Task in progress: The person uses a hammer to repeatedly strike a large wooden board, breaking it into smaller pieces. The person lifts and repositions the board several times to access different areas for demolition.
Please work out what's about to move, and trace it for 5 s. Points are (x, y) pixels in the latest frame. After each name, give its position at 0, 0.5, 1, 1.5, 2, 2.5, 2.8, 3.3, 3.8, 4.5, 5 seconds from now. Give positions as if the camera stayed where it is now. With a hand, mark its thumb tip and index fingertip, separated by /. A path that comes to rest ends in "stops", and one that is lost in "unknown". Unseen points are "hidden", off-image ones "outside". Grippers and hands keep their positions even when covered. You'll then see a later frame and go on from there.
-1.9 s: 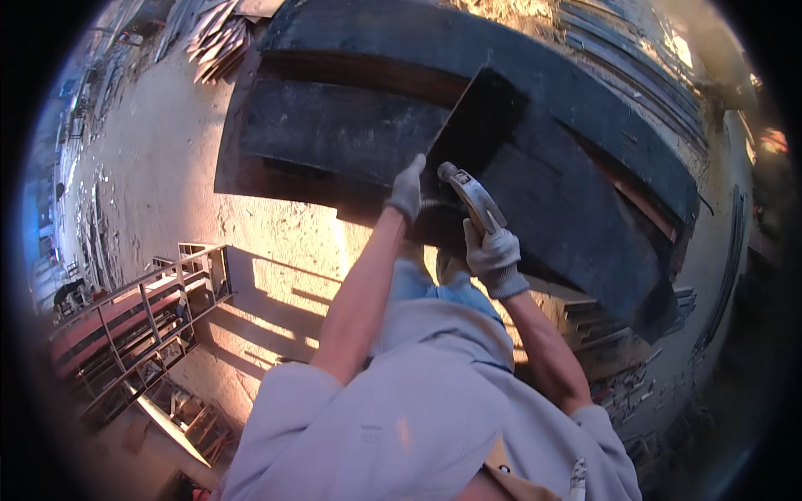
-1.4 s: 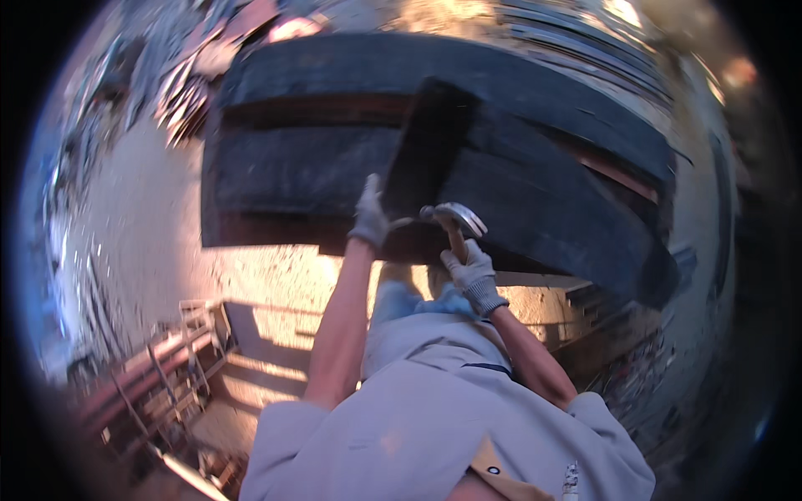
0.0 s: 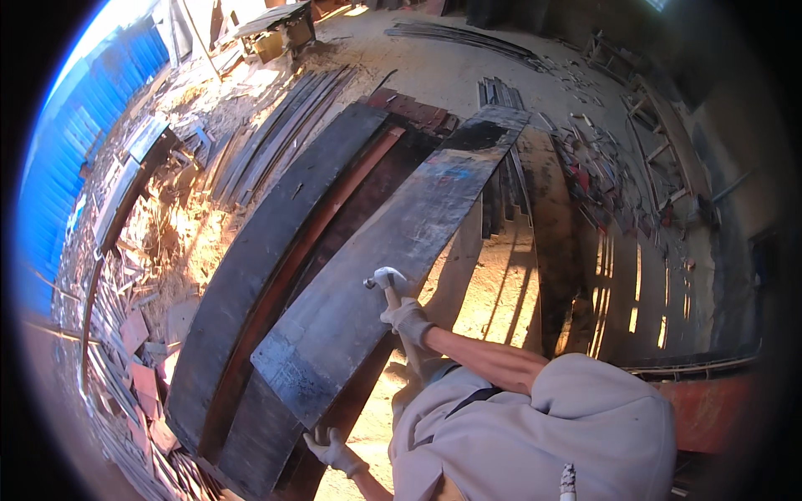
claw hammer with wooden handle: (395, 301) (386, 286) (388, 299) (503, 175) (477, 138) (525, 112) (558, 115) (586, 116) (531, 59) (473, 15) outside
long dark board with blue paint mark: (395, 250) (395, 250) (434, 187) (532, 94) (520, 70) (533, 34) (540, 22) (517, 16) (488, 1) outside outside
left hand: (329, 424)/(309, 420) (366, 411)/(362, 406) (322, 351)/(330, 338) (289, 271)/(298, 279) (315, 124)/(314, 139) (365, 82)/(366, 93) (396, 54)/(397, 63) (455, 12)/(455, 17) outside (439, 4)/(436, 7) outside/(401, 0)
right hand: (380, 315)/(390, 312) (375, 305)/(381, 302) (386, 310)/(388, 305) (499, 158)/(492, 171) (470, 130)/(472, 140) (522, 101)/(523, 107) (556, 107)/(555, 110) (577, 110)/(573, 111) (559, 74)/(556, 75) (469, 11)/(469, 14) outside

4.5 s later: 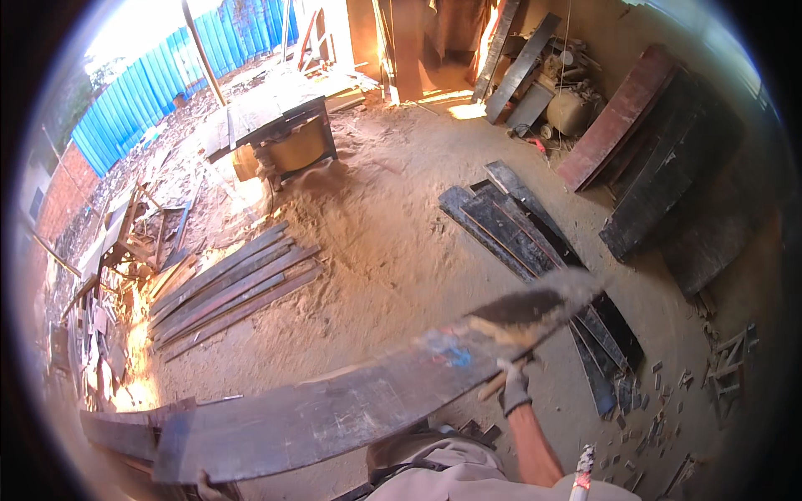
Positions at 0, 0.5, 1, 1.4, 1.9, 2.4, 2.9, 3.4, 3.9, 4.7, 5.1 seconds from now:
claw hammer with wooden handle: (499, 381) (485, 139) (400, 232) (431, 398) (499, 433) (407, 451) (233, 435) (158, 363) (164, 408) (172, 425) (162, 426)
long dark board with blue paint mark: (382, 395) (395, 131) (414, 148) stops
long dark gray board: (119, 435) (119, 435) (119, 435) (119, 435) (119, 435) (119, 435) (119, 435) (119, 435) (119, 435) (143, 450) (155, 450)
left hand: (198, 456)/(201, 448) (372, 213)/(381, 213) (407, 228)/(421, 227) (413, 409)/(422, 402) (507, 448)/(501, 446) (395, 469)/(395, 460) (220, 425)/(232, 418) outside/(301, 499) outside (196, 484)/(205, 481) (197, 466)/(214, 459)
right hand: (502, 361)/(502, 360) (474, 143)/(471, 148) (420, 237)/(416, 235) (459, 123)/(450, 112) (352, 239)/(302, 189) (276, 362)/(277, 359) (249, 413)/(245, 412) (161, 380)/(167, 377) (156, 411)/(161, 413) (163, 427)/(170, 427) (164, 432)/(168, 431)

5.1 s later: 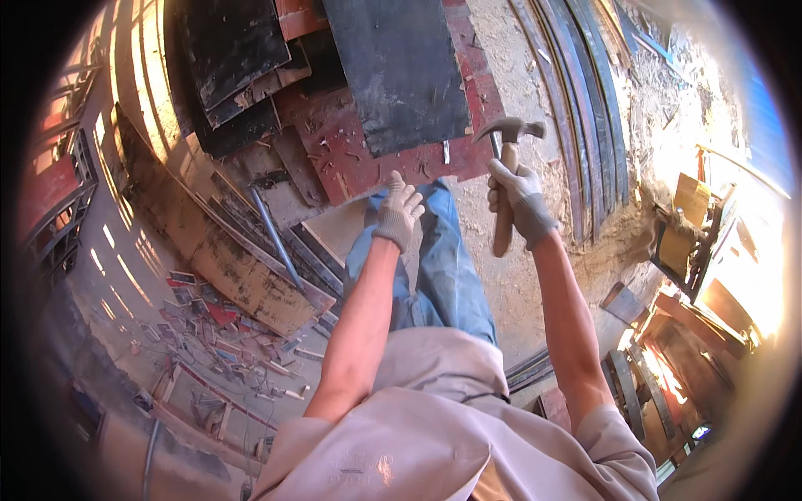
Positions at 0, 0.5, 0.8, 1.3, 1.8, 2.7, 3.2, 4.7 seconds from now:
claw hammer with wooden handle: (509, 163) (449, 93) (455, 121) (456, 143) (496, 122) (482, 146) (520, 174) hidden
long dark gray board: (395, 50) (384, 42) (384, 43) (390, 41) (392, 39) (395, 39) (391, 7) hidden
left hand: (388, 174)/(403, 182) (390, 136)/(427, 141) (391, 131)/(426, 139) (397, 138)/(423, 146) (392, 140)/(422, 141) (402, 149)/(429, 154) (376, 167)/(403, 160) unknown
right hand: (491, 161)/(493, 169) (441, 102)/(456, 109) (442, 131)/(452, 135) (441, 156)/(452, 151) (472, 145)/(484, 145) (477, 158)/(477, 143) (500, 181)/(502, 173) unknown

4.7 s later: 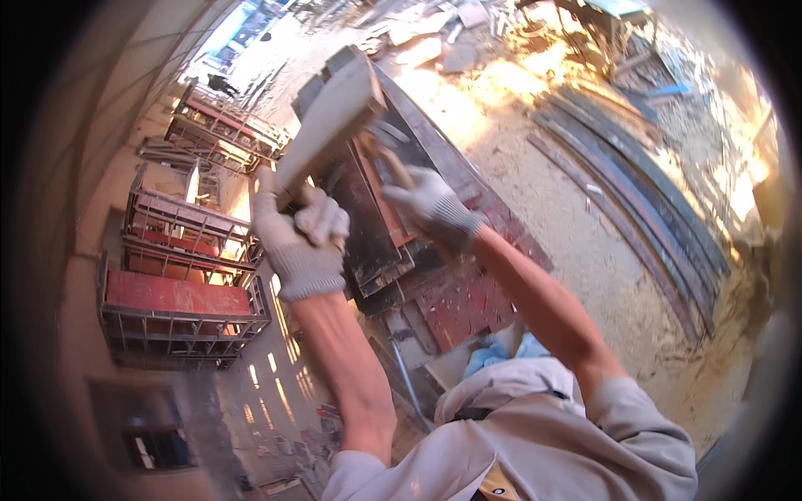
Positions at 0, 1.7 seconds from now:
claw hammer with wooden handle: (392, 163) (410, 228)
long dark gray board: (328, 119) (438, 294)
left hand: (259, 175)/(303, 206) outside
right hand: (386, 191)/(399, 198) (413, 240)/(420, 230)

